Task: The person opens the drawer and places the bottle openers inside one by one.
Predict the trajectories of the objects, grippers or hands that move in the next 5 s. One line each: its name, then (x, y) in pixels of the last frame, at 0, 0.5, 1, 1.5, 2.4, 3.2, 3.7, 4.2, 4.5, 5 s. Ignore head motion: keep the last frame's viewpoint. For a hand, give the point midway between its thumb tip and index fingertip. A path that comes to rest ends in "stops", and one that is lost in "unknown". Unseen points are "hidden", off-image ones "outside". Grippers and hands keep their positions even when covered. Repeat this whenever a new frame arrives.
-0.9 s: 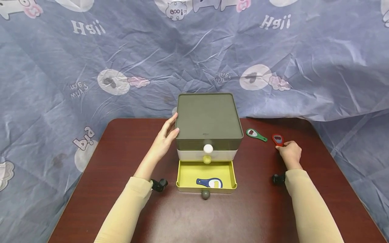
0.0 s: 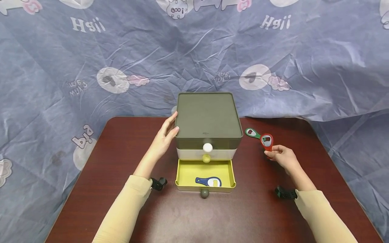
red bottle opener: (267, 143) (247, 157) (217, 171) (207, 177) stops
right hand: (271, 152) (254, 168) (228, 178) (219, 183) (217, 181) (228, 168) (257, 146) (269, 134) stops

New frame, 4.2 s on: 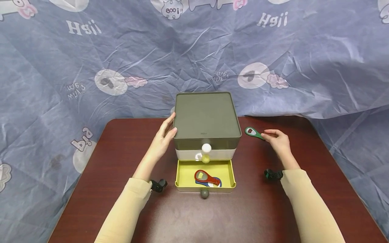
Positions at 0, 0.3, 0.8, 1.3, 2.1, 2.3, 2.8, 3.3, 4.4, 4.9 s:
green bottle opener: (254, 134) (254, 134) (255, 133) (254, 133) (256, 136) (256, 136) (251, 153) (231, 171) (201, 174) (201, 175)
right hand: (268, 133) (271, 134) (269, 135) (264, 136) (264, 141) (264, 142) (261, 160) (245, 176) (214, 179) (213, 176)

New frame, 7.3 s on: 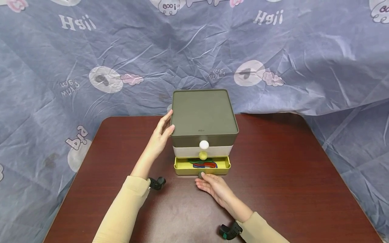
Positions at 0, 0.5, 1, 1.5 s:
right hand: (204, 176) (204, 166) (204, 165) (210, 171)

